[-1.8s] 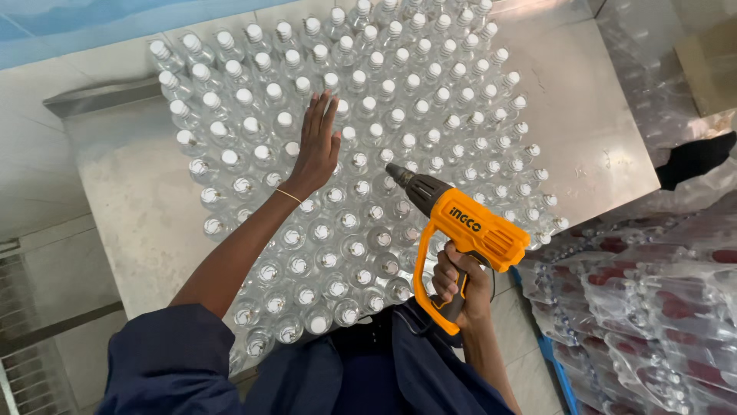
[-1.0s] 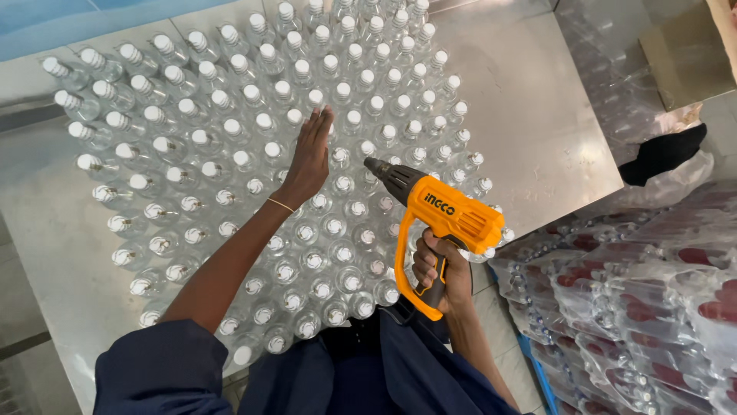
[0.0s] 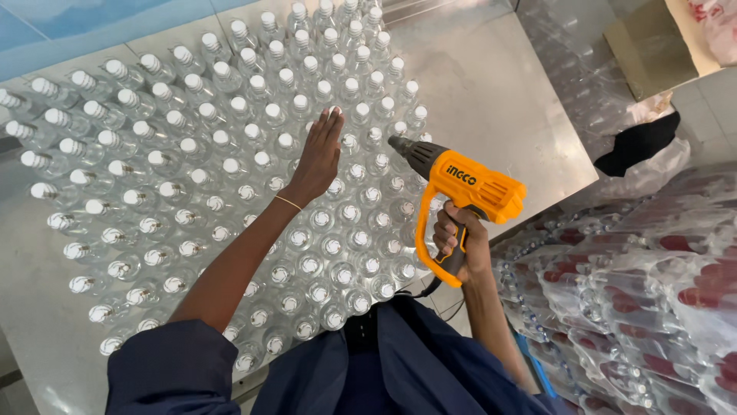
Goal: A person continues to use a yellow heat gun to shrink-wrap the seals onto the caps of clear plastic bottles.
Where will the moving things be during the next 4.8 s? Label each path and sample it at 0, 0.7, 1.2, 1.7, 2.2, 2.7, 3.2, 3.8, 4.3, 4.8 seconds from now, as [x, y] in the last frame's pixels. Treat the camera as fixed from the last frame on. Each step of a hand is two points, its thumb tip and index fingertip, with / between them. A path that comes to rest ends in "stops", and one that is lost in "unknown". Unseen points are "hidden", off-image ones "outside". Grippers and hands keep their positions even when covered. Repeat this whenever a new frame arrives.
yellow heat gun: [463, 182] [532, 129] [531, 81] [495, 100] [460, 94] [407, 105] [363, 116] [377, 117] [689, 97] outside
black power cord: [420, 293] [524, 221] [552, 181] [532, 189] [516, 183] [484, 190] [461, 176] [457, 172] [579, 212] [497, 277]
left hand: [343, 146]/[351, 115] [404, 131]/[412, 103] [414, 105]/[411, 74] [377, 111]/[380, 76] [338, 128]/[334, 94] [297, 156]/[288, 123] [251, 174]/[228, 143] [231, 179]/[201, 158] [341, 167]/[303, 141] [548, 276]/[560, 283]
right hand: [451, 215]/[454, 220] [533, 166]/[526, 168] [541, 115]/[529, 119] [508, 133]/[499, 137] [479, 128]/[475, 130] [434, 137]/[429, 139] [394, 144]/[390, 149] [402, 147]/[424, 151] [683, 141]/[672, 135] outside

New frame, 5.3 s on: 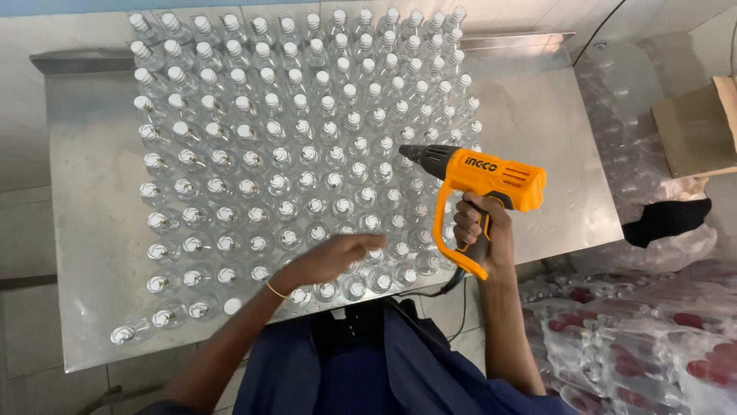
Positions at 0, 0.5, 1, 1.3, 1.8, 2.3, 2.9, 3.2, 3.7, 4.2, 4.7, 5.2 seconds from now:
yellow heat gun: [481, 175] [515, 193] [491, 178] [411, 147] [319, 133] [273, 135] [221, 132] [255, 134] [235, 142] [218, 121] [256, 129] [269, 132]
black power cord: [426, 294] [425, 286] [440, 277] [391, 263] [308, 265] [268, 267] [227, 262] [231, 268] [238, 266] [220, 249] [228, 251] [232, 252]
left hand: [366, 256]/[392, 245] [396, 122]/[397, 89] [324, 32]/[292, 7] [254, 60]/[219, 31] [198, 76]/[166, 47] [168, 76]/[137, 47] [102, 61]/[67, 40] [126, 57]/[83, 22] outside [79, 35]/[63, 41] [116, 26]/outside [134, 13]/outside
right hand: [473, 207]/[472, 206] [496, 231]/[493, 225] [478, 216]/[477, 213] [402, 181]/[403, 184] [313, 167]/[318, 171] [271, 171]/[272, 175] [218, 167]/[228, 181] [244, 174]/[246, 178] [233, 180]/[240, 186] [217, 160]/[218, 160] [252, 167]/[249, 166] [261, 166]/[258, 169]

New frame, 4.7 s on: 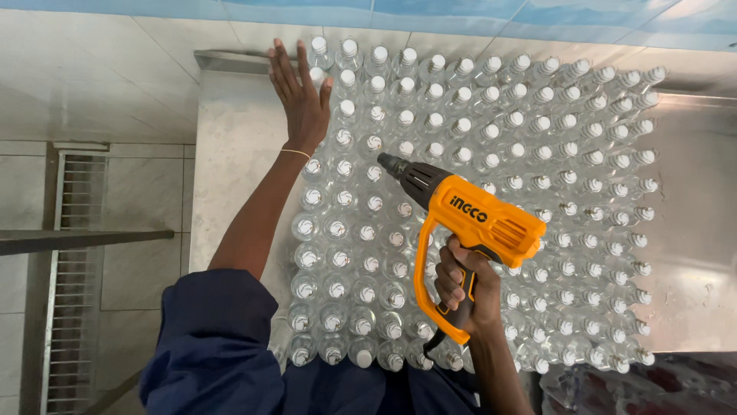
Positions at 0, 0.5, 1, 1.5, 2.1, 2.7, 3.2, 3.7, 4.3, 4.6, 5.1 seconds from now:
yellow heat gun: [470, 217] [478, 219] [507, 235] [545, 242] [584, 251] outside outside [701, 203] outside [736, 215] outside
black power cord: [427, 350] [426, 348] [448, 353] [467, 353] [483, 348] outside [729, 386] [687, 352] [714, 353] [716, 345] [735, 353]
left hand: [337, 72]/[299, 27] [355, 59]/[318, 20] [421, 69]/[400, 15] [472, 88]/[465, 45] [504, 108]/[507, 69] [562, 136]/[584, 103] [579, 72]/[555, 31] [603, 101]/[587, 64] [623, 107]/[645, 71] [630, 101]/[642, 68] [636, 133]/[664, 105]
right hand: [456, 256]/[454, 255] [462, 254]/[459, 257] [485, 271]/[482, 270] [519, 273]/[517, 276] [553, 278]/[550, 284] outside outside [680, 240]/[683, 247] [736, 257]/outside [718, 246]/[725, 260] outside

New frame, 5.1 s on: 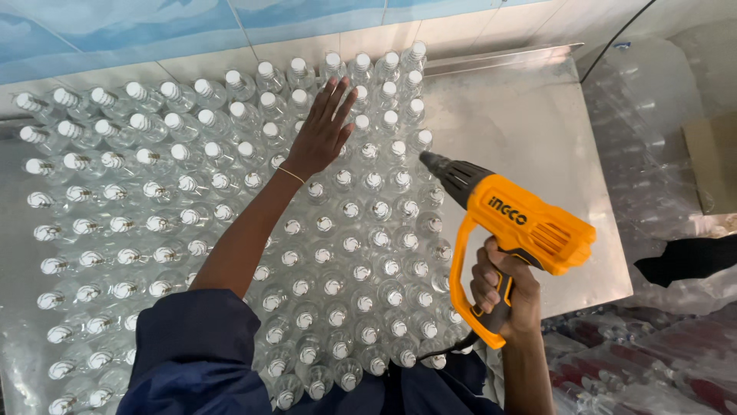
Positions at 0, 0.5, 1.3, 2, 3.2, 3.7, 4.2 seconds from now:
yellow heat gun: [510, 219] [467, 210] [531, 199] [637, 281] outside outside outside
black power cord: [438, 353] [437, 344] [467, 328] hidden outside outside [605, 388]
clear plastic bottle with white cap: [403, 353] [403, 353] [403, 353] [403, 353] hidden [453, 388] [434, 361]
left hand: [357, 126]/[362, 93] [380, 89]/[367, 46] [458, 85]/[466, 46] [486, 56]/[492, 17] [473, 361]/[506, 333] [443, 390]/[462, 381] [439, 375]/[453, 361]
right hand: [493, 258]/[491, 258] [455, 247]/[457, 252] [513, 234]/[512, 237] [621, 318]/[616, 318] outside outside outside

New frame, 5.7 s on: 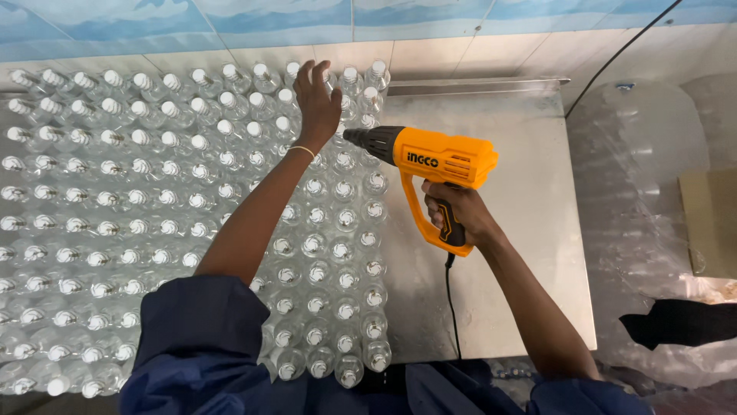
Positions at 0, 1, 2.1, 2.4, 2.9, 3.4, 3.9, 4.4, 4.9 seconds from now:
yellow heat gun: [430, 156] [510, 184] [460, 114] [459, 122] [435, 137] [406, 126] [472, 156] [415, 132] [472, 147]
black power cord: [453, 311] [455, 303] [436, 266] [435, 266] [424, 263] [418, 255] [425, 266] [414, 259] [426, 263]
left hand: [339, 87]/[334, 57] [326, 47]/[314, 15] [348, 42]/[348, 24] [363, 26]/[362, 6] [374, 21]/[385, 20] [336, 28]/[349, 28] [346, 49]/[348, 39] outside [358, 33]/[367, 36]
right hand: [426, 194]/[432, 198] [492, 218]/[497, 227] [448, 148]/[451, 155] [445, 159]/[449, 162] [426, 174]/[428, 174] [401, 162]/[403, 165] [451, 187]/[454, 194] [407, 168]/[410, 171] [450, 177]/[453, 183]

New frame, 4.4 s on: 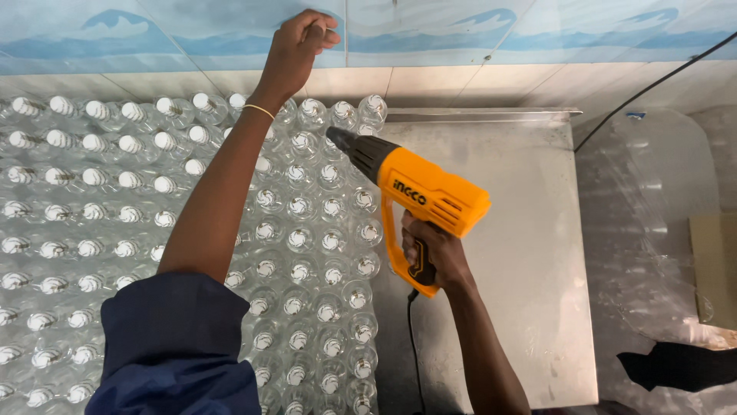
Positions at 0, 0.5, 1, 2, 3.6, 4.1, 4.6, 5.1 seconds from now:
yellow heat gun: [419, 189] [485, 211] [457, 200] [492, 232] hidden hidden hidden [410, 353]
black power cord: [413, 346] [427, 351] [432, 356] [438, 368] hidden outside outside outside
left hand: [324, 25]/[342, 29] [355, 63]/[365, 66] [373, 48]/[390, 52] [420, 79]/[416, 69] outside outside outside outside
right hand: [408, 232]/[412, 234] [458, 245]/[461, 252] [439, 242]/[447, 252] [465, 264]/[468, 264] unknown

